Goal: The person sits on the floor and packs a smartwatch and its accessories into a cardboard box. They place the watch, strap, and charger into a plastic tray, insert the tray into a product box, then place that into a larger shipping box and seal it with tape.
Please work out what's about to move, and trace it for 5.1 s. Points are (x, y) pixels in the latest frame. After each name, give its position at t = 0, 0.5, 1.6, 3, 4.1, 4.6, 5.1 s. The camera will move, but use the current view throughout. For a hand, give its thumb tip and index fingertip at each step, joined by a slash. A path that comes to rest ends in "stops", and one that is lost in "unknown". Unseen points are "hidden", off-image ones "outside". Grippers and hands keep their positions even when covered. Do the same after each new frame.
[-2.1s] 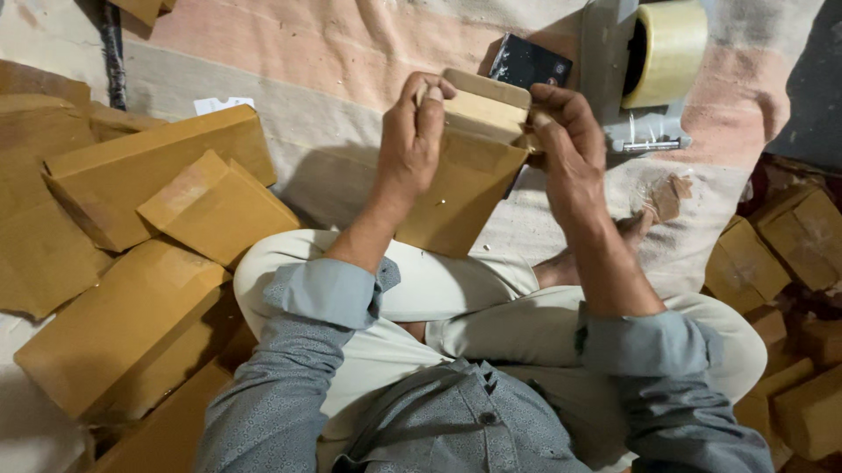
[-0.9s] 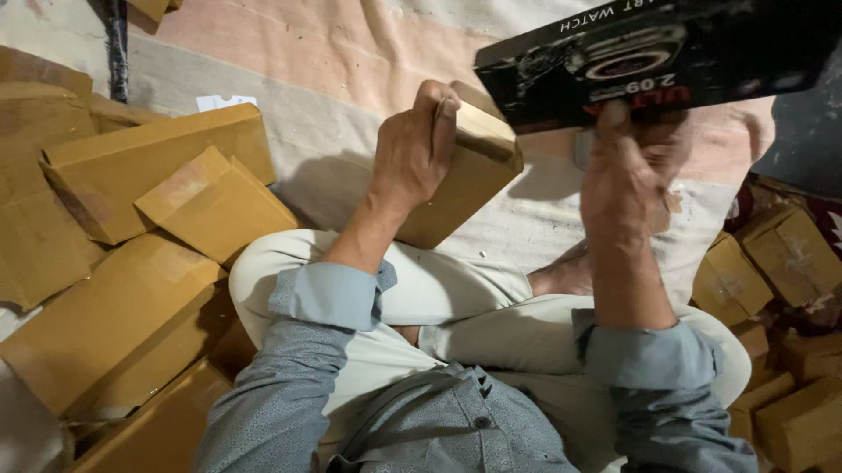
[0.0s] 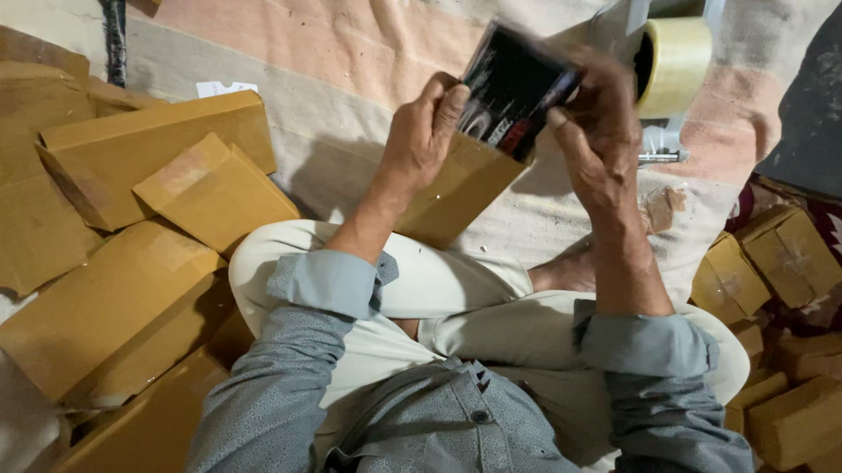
brown cardboard shipping box: (460, 187) (464, 173) (477, 186) (474, 195) (496, 157) stops
black smartwatch product box: (510, 95) (486, 115) (504, 127) hidden hidden hidden hidden
left hand: (461, 92)/(462, 101) (450, 82)/(457, 82) (468, 105)/(474, 78) (485, 115)/(490, 116) (572, 144)/(556, 139) (628, 165)/(617, 165) (654, 160)/(623, 185)
right hand: (525, 125)/(560, 69) (505, 142)/(531, 99) (552, 112)/(529, 117) (532, 128)/(518, 123) (697, 138)/(693, 144) (698, 164)/(688, 177) (674, 177)/(662, 195)

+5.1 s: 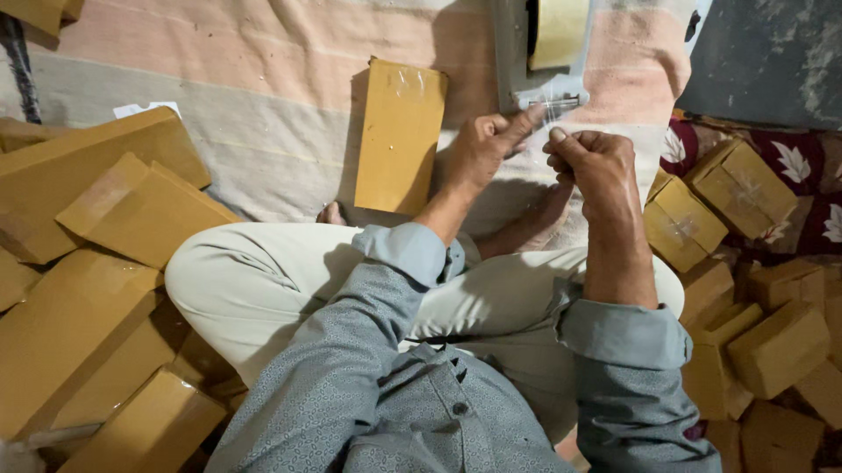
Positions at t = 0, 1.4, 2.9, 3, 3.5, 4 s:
brown cardboard shipping box: (400, 137) (399, 170) (427, 278) (435, 294) (462, 371) (671, 354)
strip of clear packing tape: (553, 121) (418, 96) hidden hidden hidden hidden
left hand: (534, 119)/(522, 150) (410, 79)/(410, 82) (347, 261)/(330, 221) (358, 276)/(342, 239) (465, 407)/(380, 320) (340, 313)/(333, 287)
right hand: (556, 132)/(552, 151) (416, 99)/(445, 90) (499, 267)/(528, 223) (502, 282)/(519, 245) (503, 354)/(523, 333) (750, 411)/(736, 394)

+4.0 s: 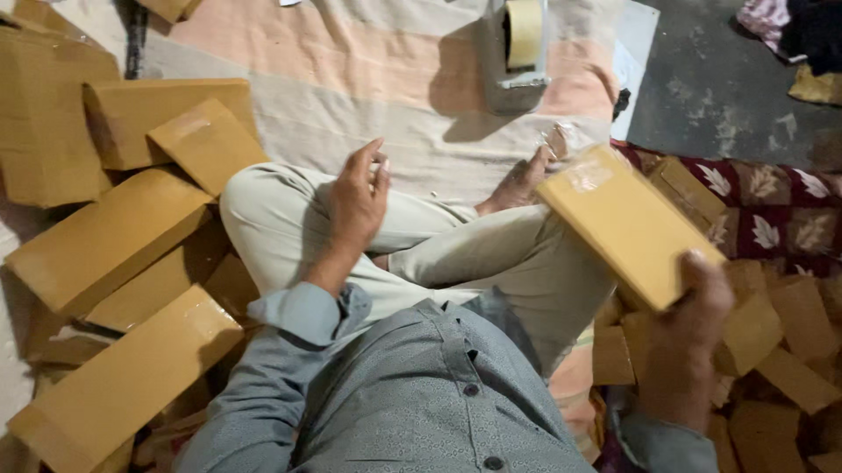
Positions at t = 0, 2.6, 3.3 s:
left hand: (384, 170)/(383, 148) outside (287, 36)/(320, 61)
right hand: (691, 259)/(681, 253) (390, 130)/(407, 93) (452, 75)/(437, 77)

